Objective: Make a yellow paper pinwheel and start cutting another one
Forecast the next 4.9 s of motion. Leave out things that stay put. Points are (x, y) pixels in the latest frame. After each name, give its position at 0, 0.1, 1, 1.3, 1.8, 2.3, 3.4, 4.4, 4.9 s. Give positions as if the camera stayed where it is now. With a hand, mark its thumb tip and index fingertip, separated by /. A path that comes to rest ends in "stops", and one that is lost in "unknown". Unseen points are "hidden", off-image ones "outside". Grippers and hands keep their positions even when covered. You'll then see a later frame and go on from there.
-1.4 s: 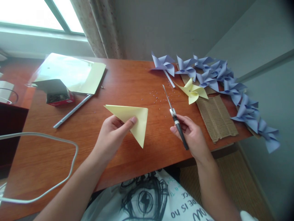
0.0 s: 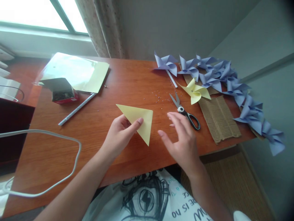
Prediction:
yellow creased paper square: (140, 120) (141, 119) (149, 123) (153, 123) (154, 126) (153, 128) (151, 129) stops
left hand: (146, 120)/(145, 119) (148, 121)/(146, 120) (155, 132)/(154, 115) (154, 131)/(153, 118) (154, 134)/(153, 116) (150, 129)/(150, 117) (144, 120)/(144, 117) (144, 121)/(144, 118) (147, 121)/(146, 119)
right hand: (163, 130)/(168, 113) (148, 136)/(156, 111) (151, 137)/(155, 114) (153, 140)/(155, 115) (159, 141)/(160, 116) (160, 142)/(160, 117) (163, 132)/(178, 104) (165, 133)/(174, 108) (168, 129)/(163, 126)

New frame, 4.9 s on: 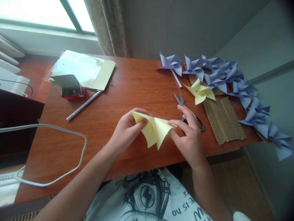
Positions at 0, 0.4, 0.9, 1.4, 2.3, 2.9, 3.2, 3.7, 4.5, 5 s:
yellow creased paper square: (155, 129) (155, 129) (159, 128) (156, 126) (154, 124) (159, 106) (156, 105) (144, 100) (135, 85) (128, 88)
black and white scissors: (185, 110) (185, 110) (185, 110) (185, 110) (185, 110) (185, 110) (185, 110) (186, 112) (172, 127) (167, 130)
left hand: (151, 119)/(150, 117) (153, 121)/(152, 117) (150, 122)/(151, 116) (149, 119)/(151, 117) (141, 110)/(145, 109) (150, 121)/(152, 118) (155, 124)/(153, 121) (149, 116)/(146, 117) (142, 99)/(142, 101) (136, 100)/(137, 104)
right hand: (171, 127)/(167, 125) (175, 122)/(172, 126) (176, 123)/(173, 124) (174, 124)/(168, 121) (173, 118)/(169, 116) (181, 103)/(177, 101) (178, 104)/(173, 104) (188, 123)/(192, 113) (179, 136)/(166, 126) (164, 142)/(159, 134)

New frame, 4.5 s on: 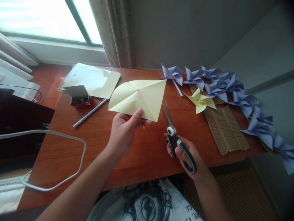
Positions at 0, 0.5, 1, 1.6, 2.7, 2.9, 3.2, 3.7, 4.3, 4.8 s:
yellow creased paper square: (139, 97) (132, 99) (132, 100) (138, 103) (139, 106) stops
black and white scissors: (174, 136) (170, 140) (170, 140) (164, 142) stops
left hand: (145, 110)/(145, 111) (140, 111)/(141, 113) (139, 112)/(141, 118) (145, 115)/(147, 122) (147, 117)/(149, 124) stops
right hand: (180, 146)/(168, 135) (166, 152)/(161, 142) (169, 152)/(163, 141) (164, 156)/(159, 143) (165, 155)/(158, 141) stops

